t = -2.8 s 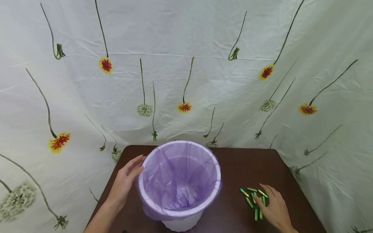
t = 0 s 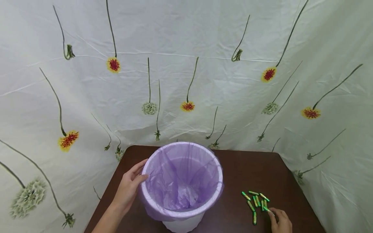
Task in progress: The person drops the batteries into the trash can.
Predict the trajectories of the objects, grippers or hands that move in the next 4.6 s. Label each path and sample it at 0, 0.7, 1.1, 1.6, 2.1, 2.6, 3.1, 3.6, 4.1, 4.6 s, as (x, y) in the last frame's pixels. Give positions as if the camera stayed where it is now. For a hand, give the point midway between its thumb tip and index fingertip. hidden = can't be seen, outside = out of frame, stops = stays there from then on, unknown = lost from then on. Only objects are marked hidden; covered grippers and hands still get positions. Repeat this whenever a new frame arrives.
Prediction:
green and gold battery: (268, 210) (266, 191) (255, 177) (242, 163) (228, 153) (212, 145) (191, 144) (179, 147) (189, 201) (189, 201)
right hand: (261, 210) (258, 190) (249, 177) (236, 163) (222, 154) (206, 146) (185, 144) (173, 138) (179, 138) (191, 139)

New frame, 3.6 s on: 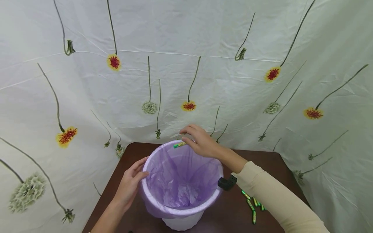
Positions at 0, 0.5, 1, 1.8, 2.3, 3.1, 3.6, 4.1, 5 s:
green and gold battery: (180, 145) (189, 200) stops
right hand: (174, 136) (180, 137) (192, 137) (209, 140) (216, 143) (230, 149) (238, 155) (243, 167) (249, 185)

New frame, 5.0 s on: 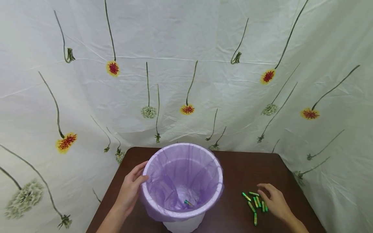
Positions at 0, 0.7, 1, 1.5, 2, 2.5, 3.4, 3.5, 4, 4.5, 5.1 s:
green and gold battery: (255, 219) (255, 219) (255, 219) (258, 218) (262, 217) (267, 211) (261, 196) (260, 196) (257, 187) (253, 178) (247, 165)
right hand: (249, 187) (246, 214) (246, 218) (251, 221) (256, 219) (261, 210) (253, 196) (252, 195) (250, 187) (246, 179) (239, 166)

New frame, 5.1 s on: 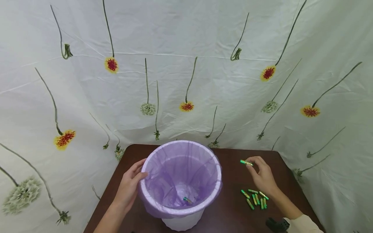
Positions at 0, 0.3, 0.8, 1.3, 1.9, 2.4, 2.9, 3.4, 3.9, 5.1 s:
green and gold battery: (246, 162) (240, 154) (220, 136) (202, 132) (182, 128) (177, 196) stops
right hand: (238, 163) (233, 155) (213, 137) (195, 133) (176, 128) (172, 125) (180, 129) (194, 131) (209, 135) (233, 144)

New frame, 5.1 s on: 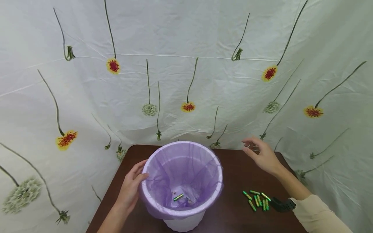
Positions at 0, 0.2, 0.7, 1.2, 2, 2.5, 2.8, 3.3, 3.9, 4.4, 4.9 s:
green and gold battery: (267, 205) (267, 205) (267, 205) (267, 205) (267, 205) (267, 205) (267, 205) (267, 204) (268, 204) (270, 204) (273, 200)
right hand: (234, 145) (240, 149) (249, 159) (257, 168) (260, 190) (261, 205) (262, 207) (262, 208) (265, 209) (266, 206) (269, 199)

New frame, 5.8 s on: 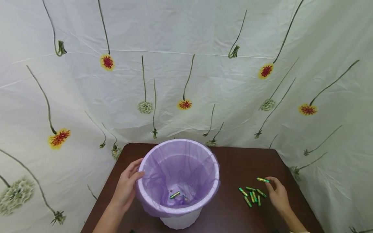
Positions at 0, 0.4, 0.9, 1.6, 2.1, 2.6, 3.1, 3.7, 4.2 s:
green and gold battery: (263, 180) (260, 170) (254, 159) (238, 143) (218, 132) (200, 127) (189, 126) (178, 199) (178, 199)
right hand: (259, 180) (255, 170) (248, 158) (233, 142) (213, 132) (195, 126) (184, 125) (183, 117) (191, 117)

